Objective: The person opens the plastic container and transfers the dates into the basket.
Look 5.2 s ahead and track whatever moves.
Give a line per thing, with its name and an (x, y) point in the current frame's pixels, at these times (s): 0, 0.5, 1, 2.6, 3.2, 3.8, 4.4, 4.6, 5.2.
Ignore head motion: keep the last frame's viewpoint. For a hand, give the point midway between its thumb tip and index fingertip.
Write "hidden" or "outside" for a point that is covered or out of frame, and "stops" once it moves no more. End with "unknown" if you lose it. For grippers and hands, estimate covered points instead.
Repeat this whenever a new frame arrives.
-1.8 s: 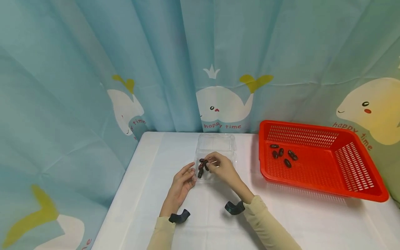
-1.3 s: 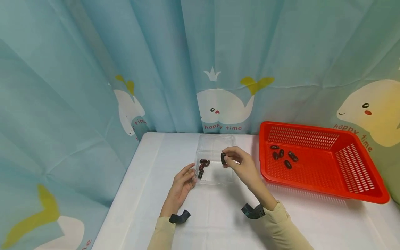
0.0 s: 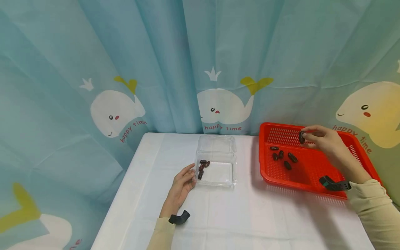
dark brown date: (302, 138) (315, 148) hidden (301, 159) stops
right hand: (301, 134) (316, 144) unknown

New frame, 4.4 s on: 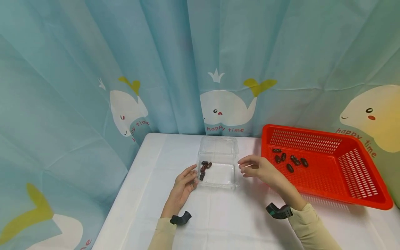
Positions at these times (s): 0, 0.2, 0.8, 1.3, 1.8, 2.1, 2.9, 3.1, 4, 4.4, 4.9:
dark brown date: (202, 176) (202, 176) (202, 176) (202, 176) (202, 176) (202, 176) (202, 179) (202, 179) (215, 162) (236, 154) (263, 150)
right hand: (240, 167) (235, 169) (222, 169) (213, 173) (205, 176) (203, 177) (200, 178) (200, 177) (216, 160) (236, 151) (263, 147)

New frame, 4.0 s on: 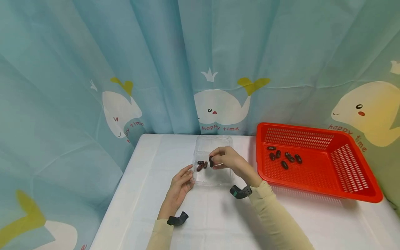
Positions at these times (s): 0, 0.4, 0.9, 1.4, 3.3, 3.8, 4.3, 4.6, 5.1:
dark brown date: (211, 162) (231, 153) (258, 148) (276, 148) hidden (304, 160) stops
right hand: (212, 159) (232, 150) (258, 145) (275, 146) unknown

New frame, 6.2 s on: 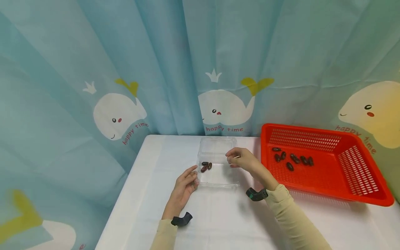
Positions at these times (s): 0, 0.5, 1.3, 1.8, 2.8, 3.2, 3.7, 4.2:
reddish brown date: (209, 166) (209, 166) (209, 166) (208, 167) (209, 168) (210, 169) (214, 162) (232, 150)
right hand: (227, 159) (217, 163) (209, 166) (206, 170) (207, 173) (206, 173) (212, 164) (230, 152)

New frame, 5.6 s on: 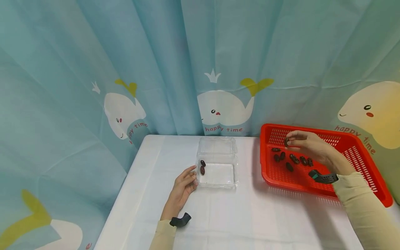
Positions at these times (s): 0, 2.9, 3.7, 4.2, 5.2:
reddish brown date: (287, 142) (315, 163) stops
right hand: (289, 140) (310, 155) (269, 145) (243, 150) (210, 166)

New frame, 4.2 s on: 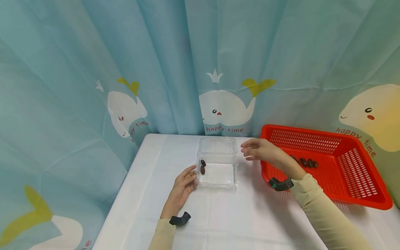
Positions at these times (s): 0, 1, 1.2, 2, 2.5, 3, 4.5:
reddish brown date: (202, 169) (202, 169) (202, 169) (202, 173) (201, 177) (204, 176) (263, 160)
right hand: (244, 150) (211, 166) (206, 168) (200, 174) (200, 175) (203, 174) (265, 156)

